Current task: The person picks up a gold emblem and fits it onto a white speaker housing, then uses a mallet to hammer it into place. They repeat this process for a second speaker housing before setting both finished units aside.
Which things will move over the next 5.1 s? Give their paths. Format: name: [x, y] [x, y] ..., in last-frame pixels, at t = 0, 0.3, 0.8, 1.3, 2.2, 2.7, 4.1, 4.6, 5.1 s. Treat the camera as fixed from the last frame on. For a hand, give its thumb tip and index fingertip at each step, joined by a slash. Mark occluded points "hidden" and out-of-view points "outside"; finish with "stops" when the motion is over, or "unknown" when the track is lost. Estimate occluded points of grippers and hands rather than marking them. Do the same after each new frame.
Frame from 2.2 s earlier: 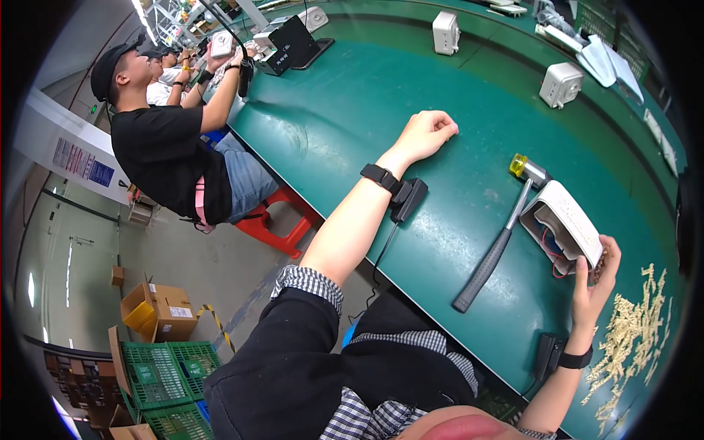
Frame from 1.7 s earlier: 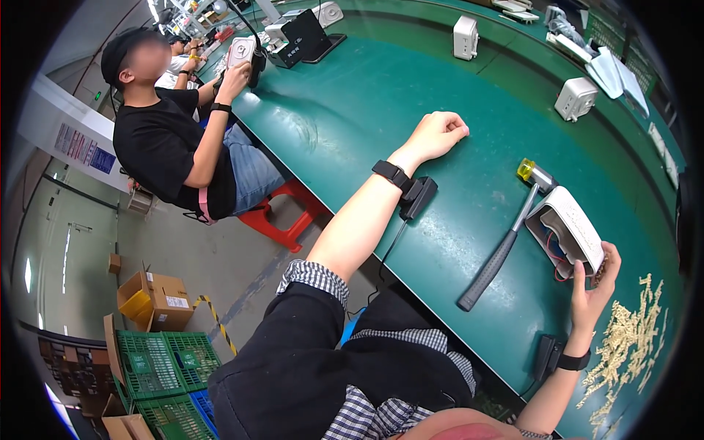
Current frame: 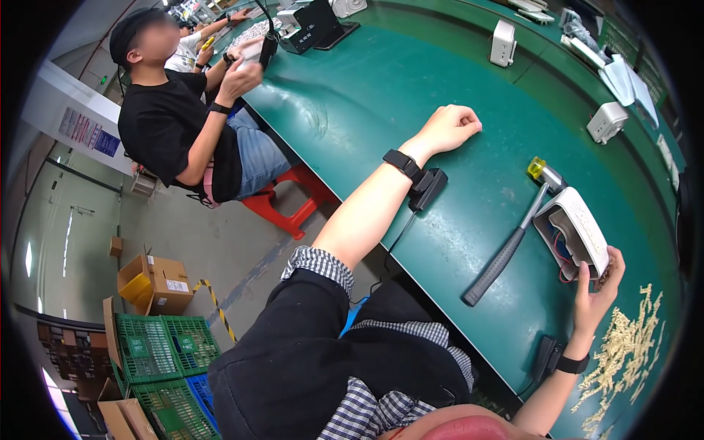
mallet with yellow and black head: [520, 229] [520, 229] [520, 229] [494, 172] [453, 142] [466, 140] stops
white speaker housing: [571, 234] [571, 235] [573, 228] [564, 213] stops
white speaker housing: [607, 122] [607, 122] [607, 122] [607, 122] [638, 152] [551, 291] [566, 264] [565, 268] [556, 263]
gold script emblem: hidden hidden hidden [618, 257] hidden hidden [575, 332] [574, 298] [577, 269]
left hand: [476, 126]/[476, 127] [478, 128]/[475, 127] [505, 169]/[498, 163] [487, 179]/[474, 161] [475, 127]/[459, 128] [482, 133]/[470, 130] [538, 331]/[557, 320] [527, 268]/[544, 268] [540, 241]/[558, 246]
right hand: [588, 262]/[610, 245] [587, 263]/[609, 245] [580, 255]/[605, 240] [601, 237]/[618, 226] [666, 169]/[663, 172] [572, 347]/[598, 297] [558, 323]/[574, 297] [556, 318]/[578, 307] [551, 302]/[577, 280]

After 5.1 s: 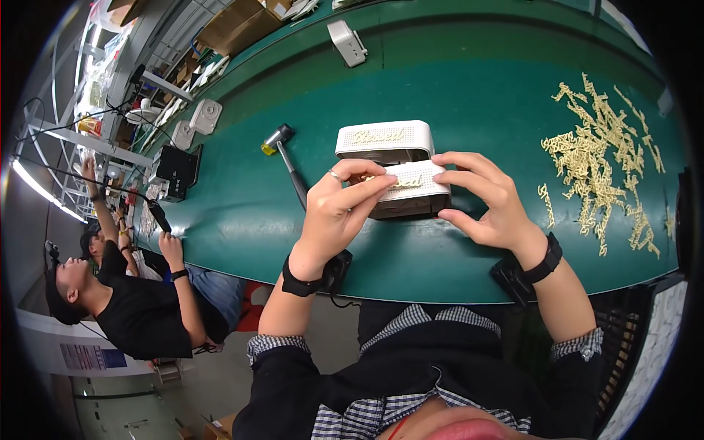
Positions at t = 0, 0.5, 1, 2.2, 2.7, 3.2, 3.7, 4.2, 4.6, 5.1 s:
mallet with yellow and black head: [293, 173] [293, 173] [293, 173] [351, 268] [232, 223] [297, 235] [298, 224] [330, 248] [316, 227] [301, 144]
white speaker housing: [407, 189] [407, 189] [402, 192] [397, 191] [398, 190] [394, 197] [394, 197] [396, 197] [397, 196] [398, 189]
gold script emblem: [403, 181] [403, 181] [387, 186] [387, 193] [387, 193] [387, 193] [387, 193] [387, 193] [387, 193] [366, 197]
left hand: [379, 189]/[392, 178] [381, 191]/[396, 178] [355, 223]/[360, 185] [308, 335]/[314, 338] [260, 326]/[280, 327] [285, 318]/[301, 322] [288, 322]/[304, 325] [301, 313]/[309, 325] [297, 290]/[307, 303] [302, 153]/[303, 166]
right hand: [445, 216]/[440, 180] [445, 222]/[434, 176] [441, 226]/[426, 183] [440, 214]/[440, 168] [438, 215]/[439, 169] stops

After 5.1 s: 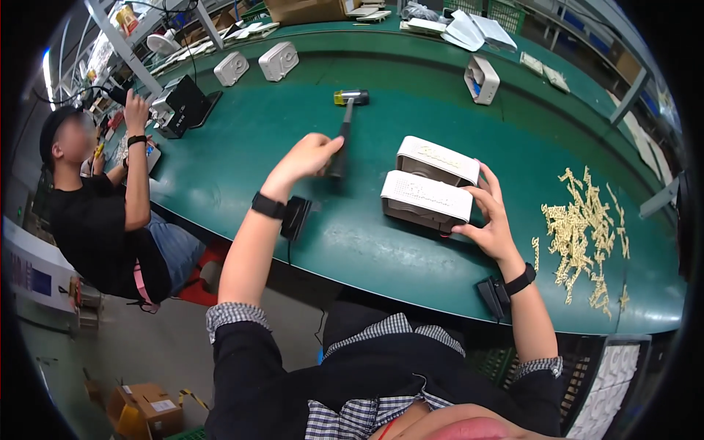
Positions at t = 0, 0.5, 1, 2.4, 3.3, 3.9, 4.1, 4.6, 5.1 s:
white speaker housing: [439, 161] [447, 111] [455, 62] [504, 85] stops
white speaker housing: [427, 201] [428, 140] [427, 67] [480, 80] stops
white speaker housing: [481, 79] [481, 79] [481, 79] [481, 79] [481, 79] [444, 193] [447, 194] [460, 193] [447, 186]
gold script emblem: [427, 194] [423, 123] hidden hidden hidden hidden hidden hidden hidden
gold script emblem: [536, 253] hidden hidden [532, 242] [477, 177] [464, 175] [466, 175] [468, 175] [456, 166]
left hand: [340, 138]/[332, 151] [309, 108]/[318, 114] [322, 111]/[325, 117] [308, 115]/[312, 116] [458, 177]/[470, 169] [444, 176]/[460, 172] [447, 177]/[465, 174] [439, 181]/[461, 173] [382, 148]/[355, 145]
right hand: [450, 230]/[458, 191] [451, 164]/[468, 134] [429, 68]/[454, 59] [526, 248]/[536, 230] [489, 186]/[507, 164] [474, 198]/[478, 174] stops

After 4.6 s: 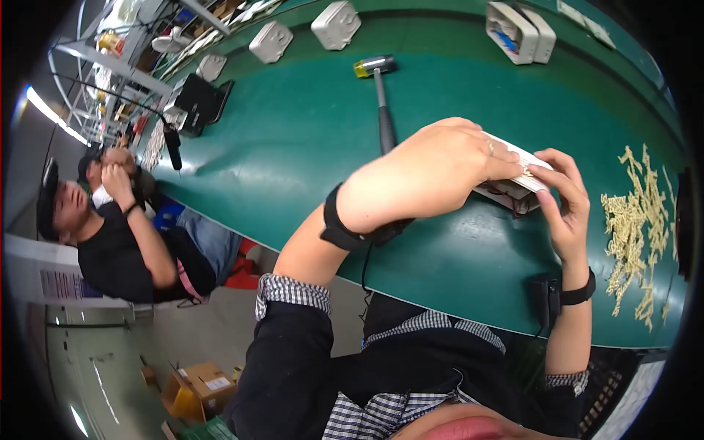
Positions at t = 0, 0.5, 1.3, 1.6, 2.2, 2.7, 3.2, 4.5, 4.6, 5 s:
mallet with yellow and black head: [384, 110] [384, 110] [424, 151] [418, 154] [400, 164] [433, 160] [389, 162] [358, 193] stops
white speaker housing: [512, 176] [499, 168] [489, 161] [488, 156] [483, 159] [479, 165] [477, 165] [476, 183] stops
white speaker housing: [336, 25] [336, 25] [336, 25] [336, 25] [336, 25] [336, 25] [336, 25] [408, 19] [403, 20] [451, 43]
gold script emblem: [521, 168] [507, 161] stops
left hand: [485, 176]/[513, 165] [414, 129]/[382, 127] [362, 219]/[361, 231] [377, 233]/[370, 251] [394, 270]/[384, 281] [390, 253]/[385, 273] [374, 264]/[377, 279] [411, 22]/[391, 7] [404, 21]/[383, 11] [440, 37]/[408, 37]
right hand: [538, 192]/[531, 169] [532, 190]/[530, 161] [520, 183]/[530, 149] [520, 179]/[530, 144] [504, 184]/[526, 155] [501, 187]/[524, 159] [498, 191]/[522, 160] [620, 174]/[633, 169] [622, 168]/[634, 164] [625, 160]/[606, 178]

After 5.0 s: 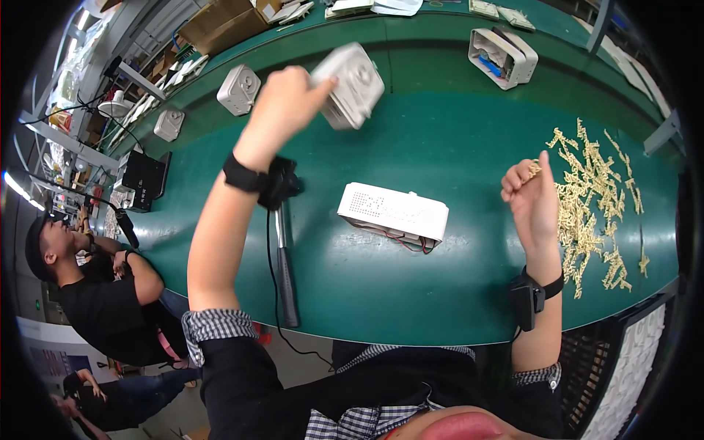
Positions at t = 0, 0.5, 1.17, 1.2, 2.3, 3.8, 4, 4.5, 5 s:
mallet with yellow and black head: [283, 251] [283, 251] [283, 251] [283, 251] [283, 251] [283, 251] [283, 251] [267, 244] [210, 256]
white speaker housing: [349, 86] [384, 144] [414, 188] [418, 192] [412, 231] [400, 235] [407, 229] [403, 203] [400, 199]
gold script emblem: [533, 168] [481, 166] [453, 170] [451, 174] [396, 220] [423, 211] [413, 215] [400, 180] [398, 177]
left hand: [334, 85]/[306, 92] [383, 119]/[403, 95] [415, 202]/[393, 168] [417, 208]/[394, 174] [381, 235]/[403, 224] [378, 283]/[387, 231] [319, 253]/[287, 224] [274, 266]/[264, 249] [224, 316]/[255, 279]
right hand: [549, 151]/[529, 177] [497, 151]/[478, 175] [461, 183]/[454, 163] [460, 186]/[455, 164] [452, 204]/[434, 178] [445, 209]/[429, 195] [458, 228]/[440, 201] [435, 212]/[432, 173] [429, 217]/[429, 176]

